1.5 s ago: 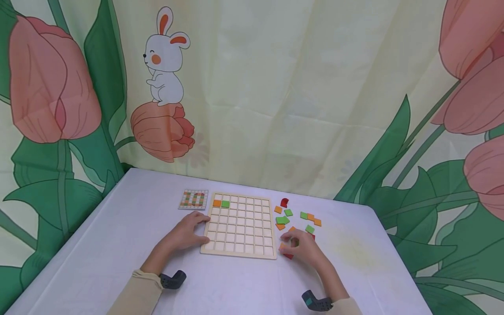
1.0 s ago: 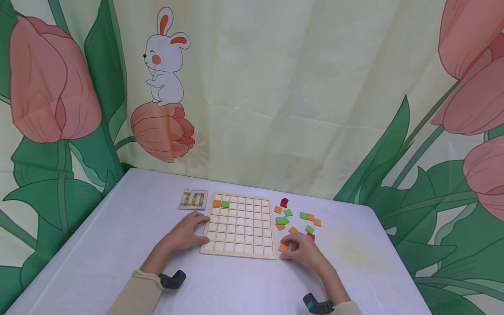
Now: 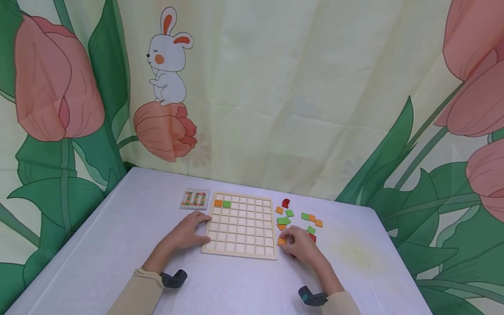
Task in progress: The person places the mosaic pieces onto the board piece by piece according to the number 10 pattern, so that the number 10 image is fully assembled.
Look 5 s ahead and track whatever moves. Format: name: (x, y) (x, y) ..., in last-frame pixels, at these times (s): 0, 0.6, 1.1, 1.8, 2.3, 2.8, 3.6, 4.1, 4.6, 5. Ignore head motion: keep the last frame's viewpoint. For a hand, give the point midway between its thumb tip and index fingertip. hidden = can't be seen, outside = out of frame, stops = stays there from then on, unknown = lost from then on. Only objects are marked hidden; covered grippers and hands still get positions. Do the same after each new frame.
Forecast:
orange square tile: (281, 242) (274, 235) (268, 230) (255, 224) (249, 222) (244, 219) (234, 216) (229, 214) stops
right hand: (282, 244) (274, 237) (268, 232) (256, 227) (250, 223) (244, 220) (235, 217) (229, 216) stops

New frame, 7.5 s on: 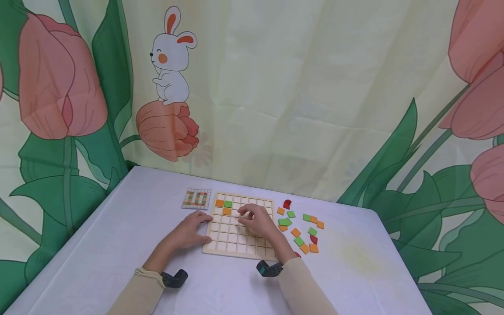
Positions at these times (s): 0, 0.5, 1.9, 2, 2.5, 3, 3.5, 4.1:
right hand: (240, 217) (247, 218) (268, 221) (269, 221) (276, 222) (280, 222) stops

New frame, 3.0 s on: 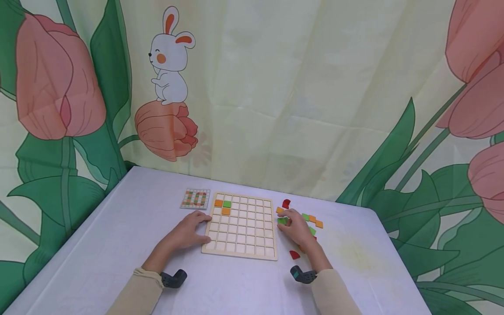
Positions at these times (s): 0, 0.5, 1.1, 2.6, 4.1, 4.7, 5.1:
green square tile: (281, 220) (281, 221) (279, 222) (252, 220) (227, 221) stops
right hand: (279, 221) (282, 222) (280, 223) (254, 220) (228, 222) stops

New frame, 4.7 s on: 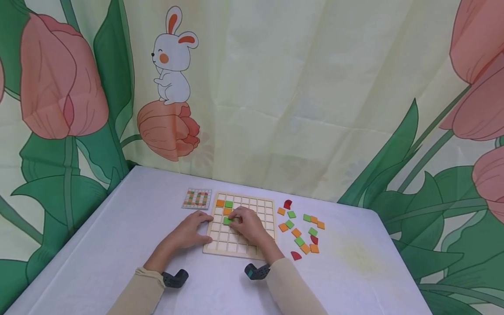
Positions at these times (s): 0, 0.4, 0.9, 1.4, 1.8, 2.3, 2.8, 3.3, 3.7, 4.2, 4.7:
right hand: (230, 223) (229, 221) (229, 220) (233, 220) (239, 221) (248, 222) (255, 223) (262, 224) (268, 225) (275, 227) (282, 228)

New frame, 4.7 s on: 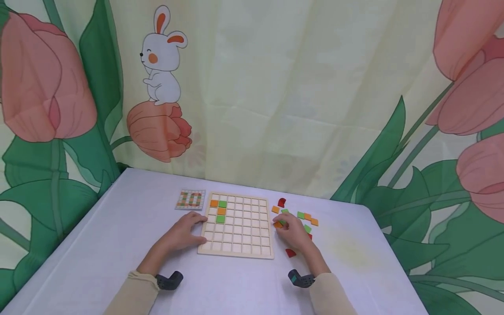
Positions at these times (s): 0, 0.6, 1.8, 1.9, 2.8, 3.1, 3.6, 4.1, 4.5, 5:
orange square tile: (278, 225) (276, 226) (262, 224) (260, 224) (243, 223) (239, 224) (231, 224) (225, 227) (221, 228) (220, 227)
right hand: (276, 226) (277, 227) (263, 225) (261, 225) (245, 225) (240, 225) (232, 225) (225, 228) (222, 229) (220, 230)

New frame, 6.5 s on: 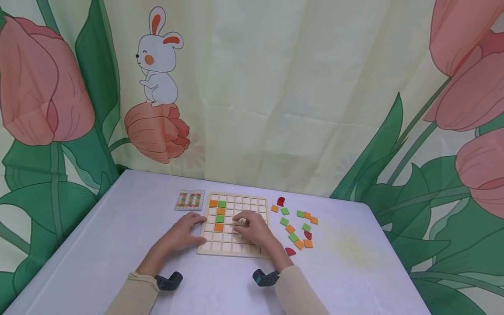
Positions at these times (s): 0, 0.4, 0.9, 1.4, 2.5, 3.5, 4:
green square tile: (284, 221) (284, 221) (284, 221) hidden (284, 222) (279, 223) (271, 223)
right hand: (234, 226) (243, 224) (253, 222) (265, 221) (283, 223) (279, 225) (272, 224)

